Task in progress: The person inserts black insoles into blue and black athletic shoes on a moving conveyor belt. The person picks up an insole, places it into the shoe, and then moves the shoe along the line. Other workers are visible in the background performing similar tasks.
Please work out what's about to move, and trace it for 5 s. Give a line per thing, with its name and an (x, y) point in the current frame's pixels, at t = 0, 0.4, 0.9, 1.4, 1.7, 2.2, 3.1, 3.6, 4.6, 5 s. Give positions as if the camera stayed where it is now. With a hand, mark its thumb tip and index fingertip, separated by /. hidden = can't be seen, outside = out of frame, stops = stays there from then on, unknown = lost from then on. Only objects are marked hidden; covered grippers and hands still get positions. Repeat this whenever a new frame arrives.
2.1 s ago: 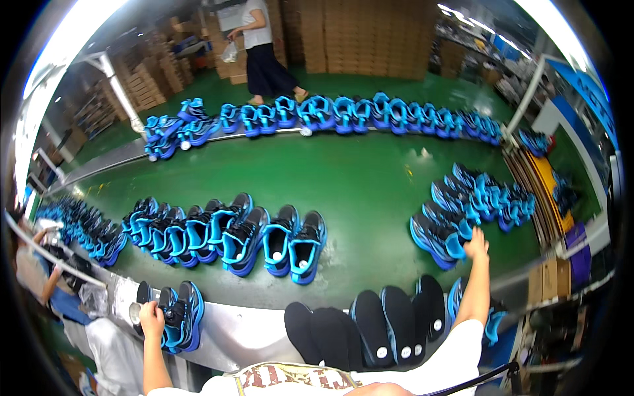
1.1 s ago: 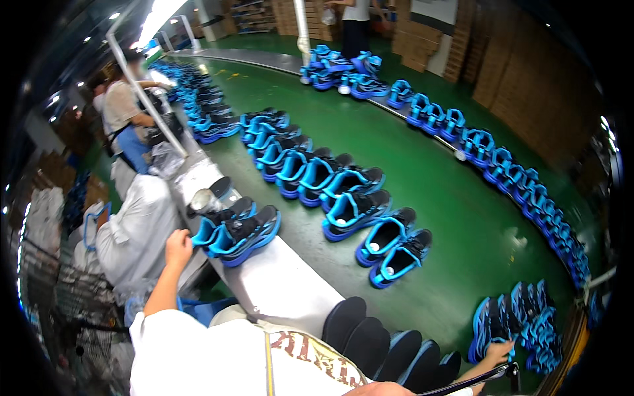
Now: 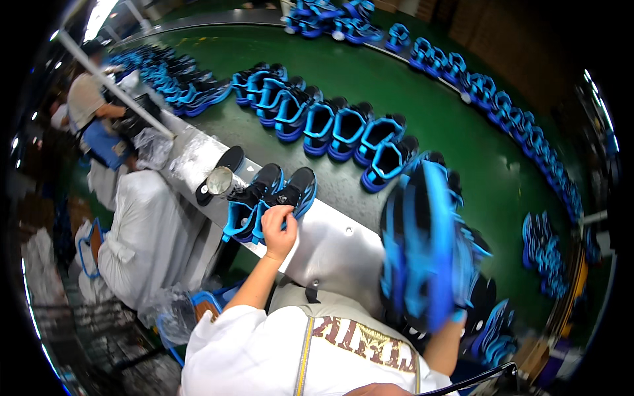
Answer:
black and blue sneaker: (252, 202) (252, 202) (252, 202) (259, 192) (251, 182) (476, 226) (466, 221) stops
black and blue sneaker: (290, 201) (290, 201) (290, 201) (290, 206) (282, 205) (501, 230) (483, 235) stops
black and blue sneaker: (411, 247) (351, 248) (351, 247) (351, 247) (351, 247) (351, 247) (351, 247) (352, 251) (343, 258) (342, 257)
black and blue sneaker: (446, 238) (386, 244) (384, 252) stops
left hand: (292, 214)/(293, 208) (295, 231)/(297, 221) (301, 244)/(302, 225) (273, 216)/(255, 213) (244, 199)/(252, 190) (489, 229)/(483, 227) (330, 239)/(334, 202) (353, 249)/(351, 231) (337, 236)/(338, 238) (337, 246)/(340, 231)
right hand: (448, 261)/(452, 250) (359, 280)/(377, 265) (390, 300)/(397, 292) (403, 274)/(408, 267) (418, 279)/(422, 274) (390, 308)/(407, 294) (394, 303)/(416, 291) (421, 311)/(438, 308) (403, 299)/(418, 300) (424, 302)/(436, 296)

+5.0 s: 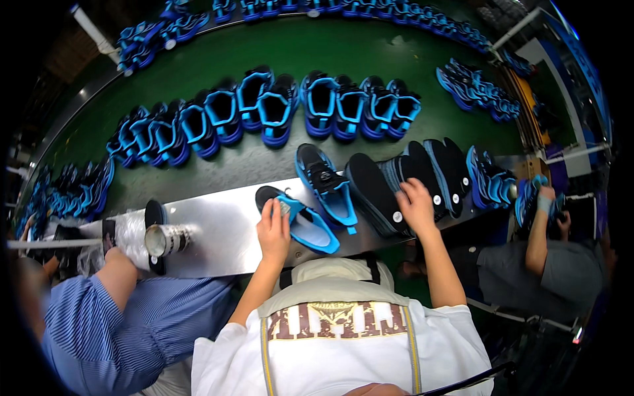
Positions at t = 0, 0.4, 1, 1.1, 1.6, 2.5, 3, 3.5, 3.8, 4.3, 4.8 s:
black insole: (443, 173) (449, 175) (441, 146) (422, 158) (342, 240) (307, 227) (308, 226) (312, 224) (311, 227) hidden hidden
left hand: (286, 214)/(277, 201) (285, 216)/(276, 201) (332, 177)/(328, 161) (328, 169)/(322, 164) (306, 227)/(290, 191) (284, 204)/(285, 208) (287, 206)/(289, 208) (290, 204)/(290, 213) (289, 204)/(290, 213) (290, 198)/(292, 205) (304, 219)/(300, 206)
right hand: (399, 198)/(404, 186) (430, 198)/(437, 191) (445, 184)/(452, 168) (433, 196)/(436, 183) (373, 268)/(378, 268) (321, 238)/(324, 238) (326, 248)/(328, 238) (322, 238)/(322, 236) (319, 237)/(318, 234) (313, 232)/(310, 227) (300, 230)/(297, 222)

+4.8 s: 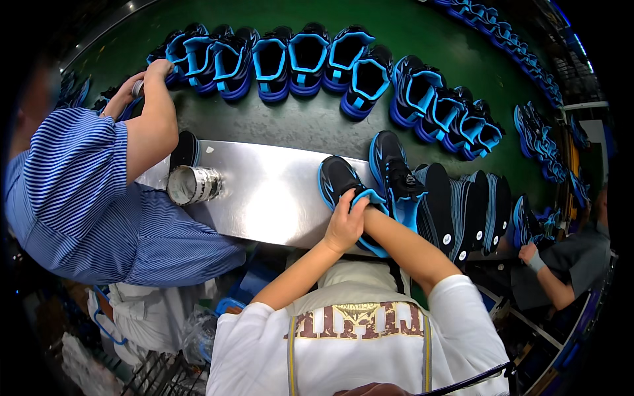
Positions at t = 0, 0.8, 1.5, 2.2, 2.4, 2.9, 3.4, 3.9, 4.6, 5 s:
black and blue sneaker: (353, 203) (347, 200) (342, 199) (339, 206) (336, 204) (351, 204) stops
black and blue sneaker: (396, 180) (396, 180) (396, 180) (396, 180) (396, 180) (396, 184) (391, 191) (389, 190) (381, 186) (388, 194)
black insole: hidden hidden (502, 204) (500, 209) (496, 209) (510, 195) (402, 203) (401, 205) (386, 203) (394, 203)
left hand: (360, 208)/(364, 195) (354, 204)/(347, 187) (342, 209)/(341, 198) (344, 245)/(343, 245) (344, 241)/(340, 240) (401, 188)/(405, 158) (402, 176)/(390, 172) (402, 174)/(386, 166) (393, 178)/(380, 175) (397, 184)/(395, 165)
right hand: (343, 214)/(341, 202) (365, 257)/(373, 246) (351, 257)/(352, 232) (487, 224)/(491, 218) (489, 219)/(498, 213) (502, 211)/(501, 210) (398, 214)/(397, 212) (397, 227)/(402, 219) (384, 216)/(385, 210) (391, 222)/(388, 214)

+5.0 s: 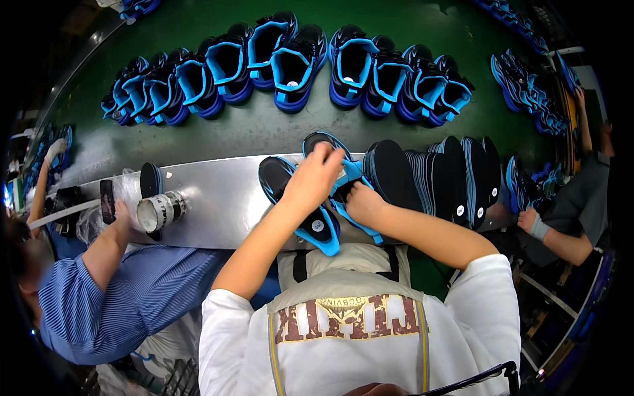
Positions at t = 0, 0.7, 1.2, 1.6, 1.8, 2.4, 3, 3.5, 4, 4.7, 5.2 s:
black and blue sneaker: (298, 205) (298, 205) (298, 205) (298, 205) (298, 205) (298, 205) (298, 205) (304, 204) (298, 203) (525, 129) (505, 121)
black and blue sneaker: (342, 183) (337, 185) (338, 184) (330, 188) (328, 192) (329, 192) (338, 176) (348, 174) (339, 174) (531, 143) (521, 131)
black insole: (344, 194) (355, 198) (355, 198) (356, 217) hidden hidden hidden hidden hidden hidden hidden
metal tin can: (161, 211) (161, 211) (161, 211) (161, 211) (161, 211) (161, 211) (161, 211) (169, 211) (175, 210) (221, 213) (213, 217)
left hand: (341, 174)/(333, 154) (333, 189)/(331, 177) (338, 188)/(335, 187) (343, 215)/(342, 210) (333, 214)/(332, 209) (336, 210)/(332, 207) (366, 220)/(366, 214) (158, 195)/(159, 195) (154, 198)/(150, 196) (222, 204)/(203, 195) (376, 121)/(364, 94)
right hand: (350, 212)/(348, 202) (369, 244)/(372, 238) (364, 236)/(367, 224) (365, 244)/(370, 237) (365, 244)/(370, 237) (363, 245)/(368, 238) (370, 235)/(372, 228) (330, 228)/(351, 206) (335, 217)/(345, 216) (520, 158)/(520, 149) (504, 148)/(505, 151)

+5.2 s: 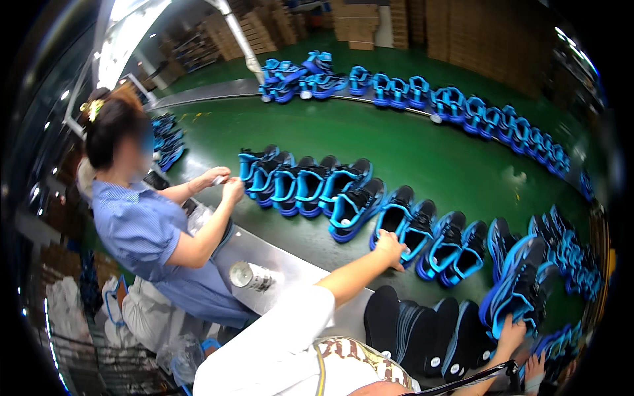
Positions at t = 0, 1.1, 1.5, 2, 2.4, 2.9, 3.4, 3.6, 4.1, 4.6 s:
black and blue sneaker: (442, 246) (442, 246) (442, 246) (442, 246) (442, 246) (442, 246) (357, 200) (309, 182) (293, 174) (293, 175)
black and blue sneaker: (466, 253) (466, 253) (466, 253) (466, 253) (466, 253) (466, 253) (379, 209) (331, 190) (316, 184) (313, 183)
black and blue sneaker: (513, 285) (504, 258) (504, 256) (499, 257) (491, 254) (493, 253) (416, 215) (361, 192) (343, 184) (342, 182)
black and blue sneaker: (536, 294) (525, 261) (525, 259) (523, 259) (514, 259) (517, 261) (444, 232) (386, 211) (369, 200) (365, 201)
black and blue sneaker: (392, 217) (397, 222) (398, 222) (389, 218) (380, 213) (381, 212) (319, 184) (276, 171) (250, 162) (253, 162)
black and blue sneaker: (416, 233) (424, 233) (424, 232) (417, 230) (406, 225) (408, 224) (341, 196) (295, 182) (271, 167) (271, 168)
black and blue sneaker: (356, 210) (356, 210) (356, 210) (356, 210) (356, 210) (356, 210) (289, 186) (250, 174) (227, 159) (231, 159)
black and blue sneaker: (343, 185) (343, 185) (343, 185) (343, 185) (343, 185) (343, 185) (275, 165) (240, 155) hidden hidden
black and blue sneaker: (313, 186) (313, 186) (313, 186) (313, 186) (313, 186) (313, 186) (252, 176) (220, 170) hidden hidden
black and blue sneaker: (288, 187) (288, 187) (288, 187) (288, 187) (288, 187) (288, 187) (231, 183) (206, 184) hidden hidden
left hand: (401, 271)/(401, 247) (415, 269)/(407, 254) (416, 271)/(407, 254) (403, 265)/(396, 249) (397, 258)/(389, 242) (398, 258)/(391, 242) (328, 222)/(322, 209) (283, 203)/(277, 190) (261, 178)/(257, 162) (333, 212)/(334, 194)
right hand: (510, 312)/(512, 316) (495, 276)/(500, 278) (492, 276)/(498, 278) (488, 271)/(495, 272) (478, 267)/(488, 265) (480, 267)/(488, 268) (418, 234)/(425, 240) (367, 210)/(377, 217) (352, 209)/(362, 208) (452, 259)/(456, 246)

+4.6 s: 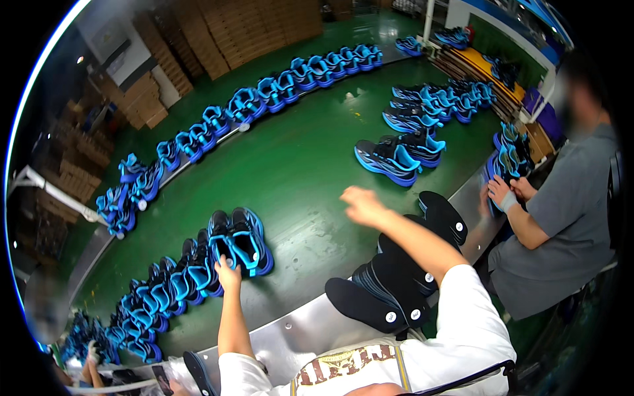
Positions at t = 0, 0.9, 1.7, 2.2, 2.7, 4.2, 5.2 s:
black and blue sneaker: (224, 245) (237, 247) stops
black and blue sneaker: (387, 161) (383, 167) (291, 216) (285, 209) (285, 212) (285, 230) (285, 230)
black and blue sneaker: (416, 148) (404, 150) (315, 197) (308, 188) (306, 192) (308, 209) (308, 209)
black and blue sneaker: (411, 120) (411, 120) (411, 122) (417, 128) (408, 146) (309, 351) (297, 348)
black and blue sneaker: (418, 107) (418, 107) (418, 108) (422, 111) (423, 124) (319, 314) (319, 314)
left hand: (242, 270)/(229, 258) (268, 293)/(264, 291) (315, 248)/(300, 234) (308, 214)/(299, 212) (319, 224)/(308, 215) (304, 351)/(292, 346) (288, 354)/(274, 344)
right hand: (353, 210)/(347, 199) (419, 168)/(421, 162) (415, 125)/(414, 120) (438, 123)/(439, 115) (433, 140)/(431, 130) (374, 310)/(377, 291) (423, 266)/(424, 251)

